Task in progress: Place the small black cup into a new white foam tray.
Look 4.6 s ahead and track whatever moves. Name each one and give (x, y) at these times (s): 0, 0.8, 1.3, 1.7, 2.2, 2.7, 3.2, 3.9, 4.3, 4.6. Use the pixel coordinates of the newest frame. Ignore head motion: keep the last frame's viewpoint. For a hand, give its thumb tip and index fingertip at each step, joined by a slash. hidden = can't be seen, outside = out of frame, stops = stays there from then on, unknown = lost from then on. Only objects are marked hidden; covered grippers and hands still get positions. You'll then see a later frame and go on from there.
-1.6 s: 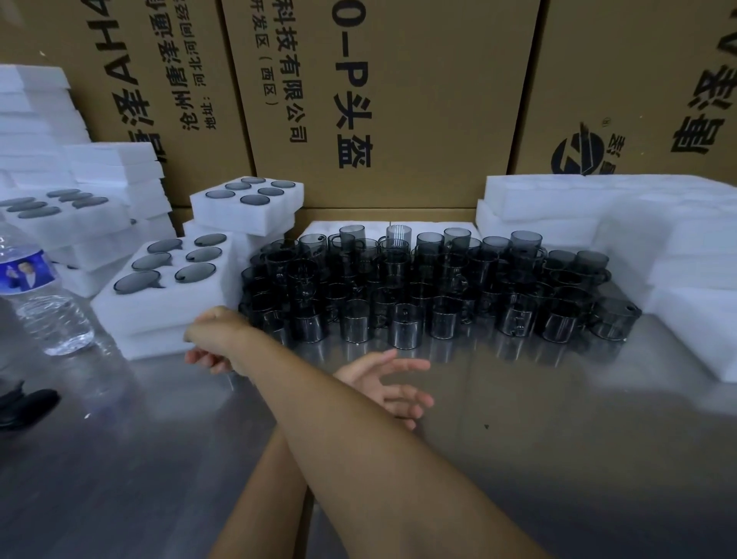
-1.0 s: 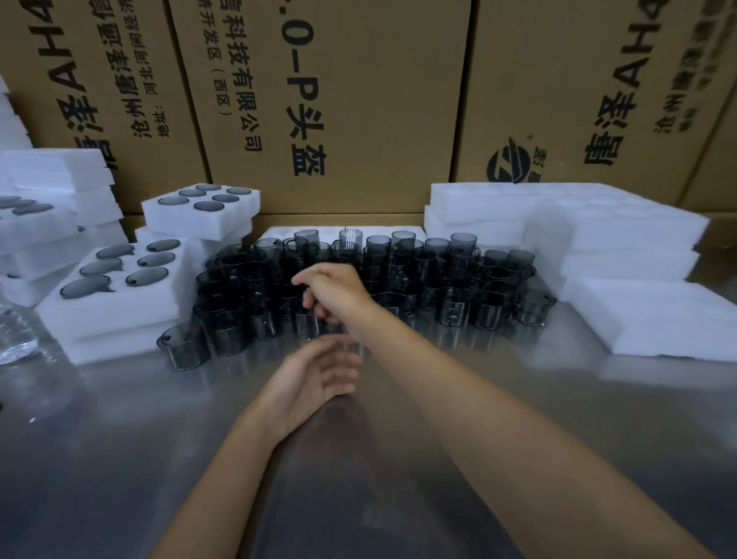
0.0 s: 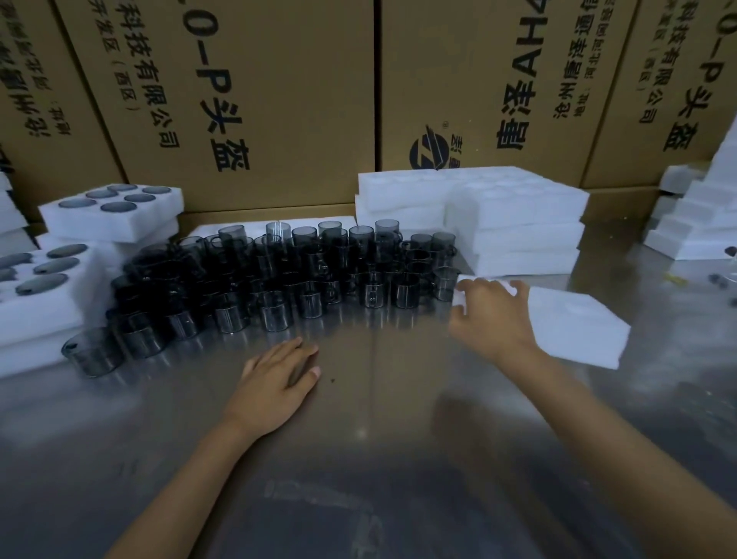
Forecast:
white foam tray: (550, 320) (332, 373) (339, 379) (366, 393) stops
small black glass cup: (97, 350) (108, 353) (116, 355) (240, 313) (312, 349) (307, 339) (309, 344) (306, 352) stops
left hand: (316, 366)/(317, 342) (145, 368)/(92, 339) (140, 354)/(124, 351) (270, 321)/(233, 289) (299, 347)/(297, 298) (310, 355)/(302, 305) (310, 359)/(305, 310) (299, 351)/(306, 328) (182, 338)/(160, 309) (174, 292)/(156, 265)
right hand: (464, 307)/(459, 303) (254, 386)/(240, 380) (339, 333)/(338, 314) (363, 331)/(359, 309) (333, 363)/(319, 325) (330, 345)/(328, 324) (339, 348)/(324, 314) (351, 356)/(318, 338) stops

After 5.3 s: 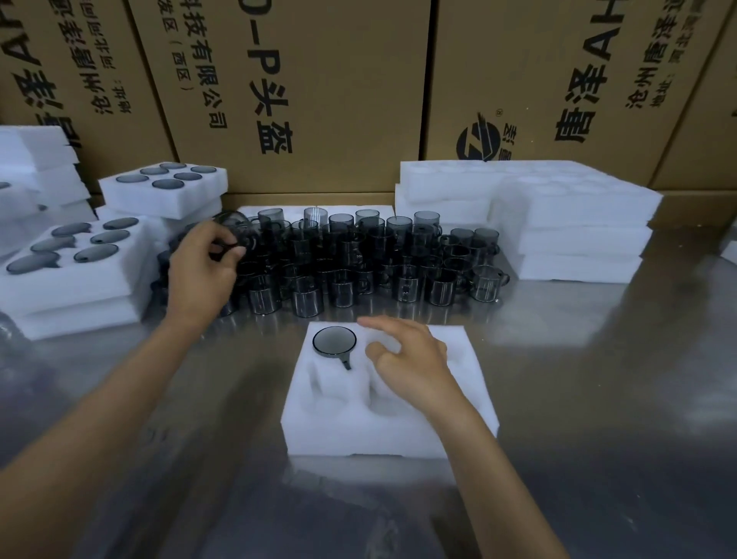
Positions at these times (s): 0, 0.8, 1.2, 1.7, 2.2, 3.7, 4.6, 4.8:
small black glass cup: (226, 247) (396, 313) (390, 326) (389, 337) (387, 345) (400, 343) stops
small black glass cup: hidden hidden hidden hidden hidden (405, 260) (449, 311) (443, 321)
left hand: (243, 250)/(235, 246) (423, 348)/(393, 289) (401, 355)/(388, 291) (399, 352)/(381, 301) (386, 344)/(381, 313) (413, 275)/(402, 263) (435, 333)/(448, 278) (446, 345)/(432, 273)
right hand: (371, 343)/(352, 316) (416, 309)/(404, 284) (409, 314)/(397, 293) (407, 329)/(393, 307) (401, 337)/(390, 322) (427, 314)/(441, 262) (466, 316)/(449, 308) (460, 310)/(443, 311)

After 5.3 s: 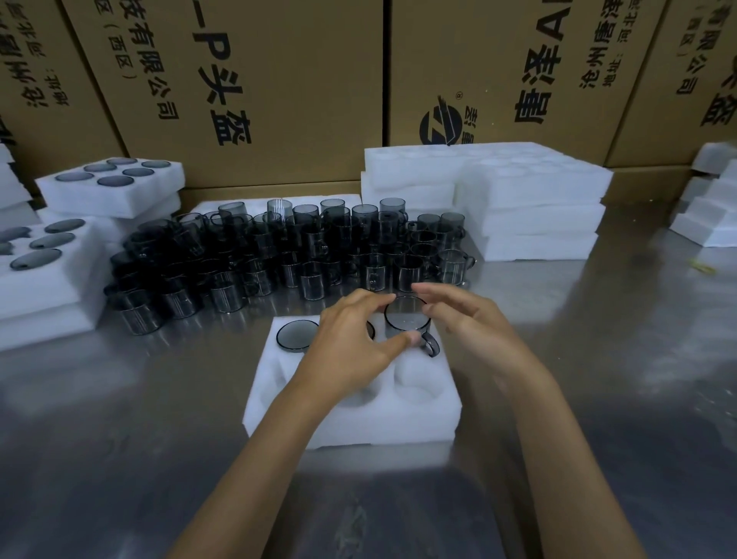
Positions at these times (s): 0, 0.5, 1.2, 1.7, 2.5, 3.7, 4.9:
small black glass cup: (408, 322) (406, 331) (394, 316) stops
small black glass cup: (409, 272) (409, 272) (409, 272) (414, 279) (426, 292) (401, 347) (396, 357)
left hand: (417, 327)/(395, 290) (396, 323)/(395, 302) (387, 320)/(388, 302) (378, 304)/(380, 291) (439, 330)/(417, 267) (393, 336)/(385, 320) (375, 328)/(371, 306)
right hand: (426, 306)/(410, 286) (417, 322)/(402, 305) (443, 309)/(437, 278) (422, 291)/(425, 282) (425, 265)/(434, 269) (392, 339)/(392, 328) (445, 292)/(463, 253)

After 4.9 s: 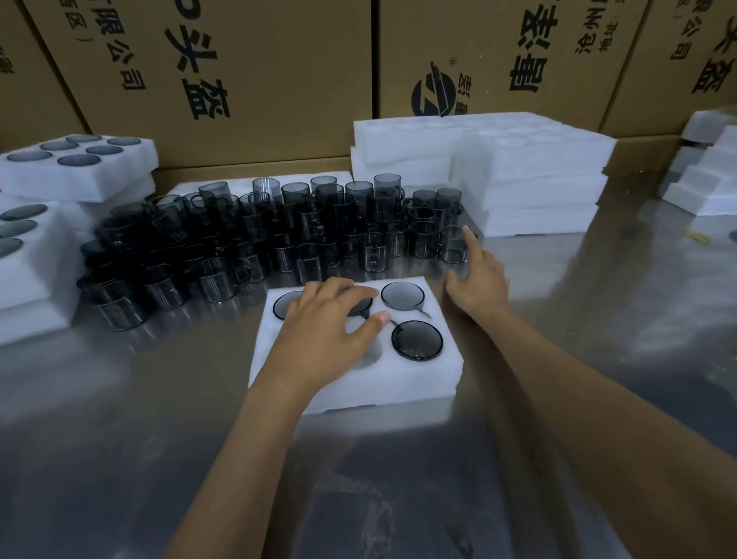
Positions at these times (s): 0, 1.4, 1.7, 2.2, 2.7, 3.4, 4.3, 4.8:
small black glass cup: (455, 246) (360, 336) (359, 337) (358, 346) (351, 346) stops
small black glass cup: (217, 280) (217, 280) (217, 280) (217, 280) (217, 280) (221, 255) (291, 345) (287, 346)
left hand: (385, 312)/(377, 288) (344, 363)/(346, 284) (348, 360)/(347, 302) (340, 338)/(340, 306) (232, 312)/(210, 264) (258, 268)/(204, 221) (269, 310)/(267, 296) (265, 312)/(272, 298)
right hand: (449, 271)/(466, 229) (369, 372)/(349, 309) (346, 352)/(344, 308) (352, 356)/(345, 317) (460, 290)/(443, 300) (423, 276)/(429, 239) (293, 374)/(263, 308) (287, 366)/(279, 292)

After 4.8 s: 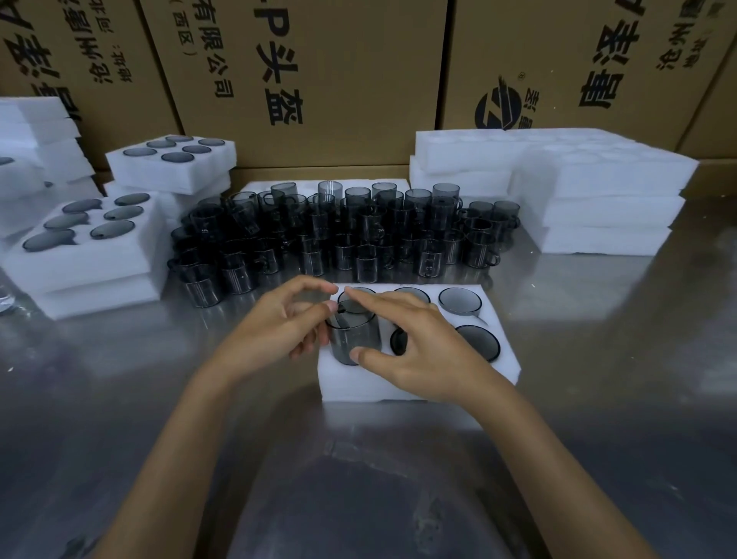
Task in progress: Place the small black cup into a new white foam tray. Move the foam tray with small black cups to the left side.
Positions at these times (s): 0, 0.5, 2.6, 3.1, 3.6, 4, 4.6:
white foam tray: (417, 343) (417, 343) hidden (85, 205) (105, 203) stops
white foam tray: (602, 171) (602, 171) (602, 171) (602, 171) (602, 171) (602, 171) (598, 135)
small black glass cup: (358, 300) (358, 300) hidden (28, 194) (46, 196) stops
small black glass cup: (410, 299) (410, 299) hidden (50, 178) (65, 180) stops
small black glass cup: (459, 301) (459, 301) hidden (66, 166) (77, 167) stops
small black glass cup: (476, 343) (476, 343) hidden (122, 161) (130, 165) stops
small black glass cup: (404, 342) (404, 342) hidden (114, 173) (121, 177) stops
small black glass cup: (354, 334) (353, 340) hidden (97, 185) (110, 191) stops
left hand: (335, 302)/(341, 290) (340, 324)/(337, 296) unknown
right hand: (354, 352)/(350, 284) (354, 360)/(345, 306) unknown

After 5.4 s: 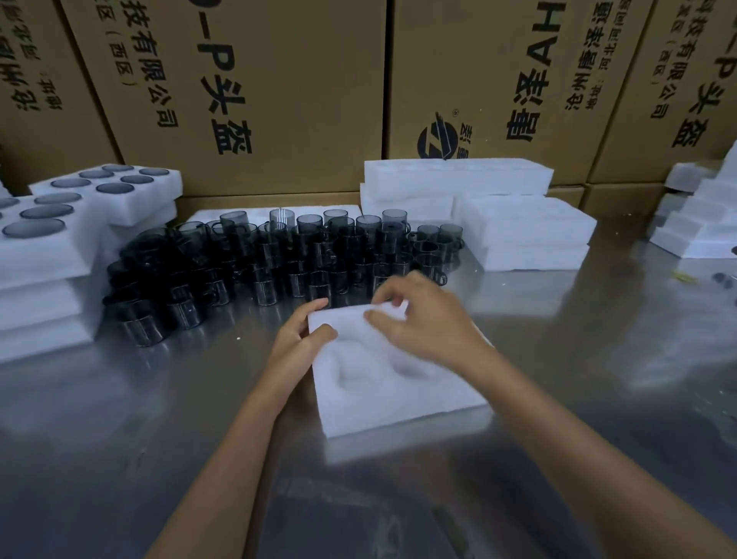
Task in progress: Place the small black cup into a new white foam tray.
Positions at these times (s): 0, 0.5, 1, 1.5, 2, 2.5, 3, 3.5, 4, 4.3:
white foam tray: (397, 367) (400, 375) (401, 385) (411, 388) stops
small black glass cup: (383, 280) (382, 284) (375, 268) (357, 325) (354, 334) (355, 342) (361, 342) stops
small black glass cup: hidden hidden hidden hidden hidden hidden (342, 269) (364, 305) (411, 328) (409, 334)
left hand: (332, 331)/(332, 300) (338, 335)/(344, 309) (343, 344)/(347, 309) (342, 330)/(349, 296) (348, 332)/(348, 309) (348, 342)/(347, 324) (323, 316)/(331, 315) (363, 317)/(341, 271) (409, 343)/(407, 295) (412, 338)/(402, 300)
right hand: (363, 314)/(369, 306) (370, 290)/(387, 290) (365, 274)/(384, 258) (354, 333)/(361, 298) (359, 333)/(358, 305) (358, 303)/(354, 295) (328, 253)/(328, 263) (385, 313)/(393, 320) (429, 322)/(419, 301) (425, 323)/(416, 305)

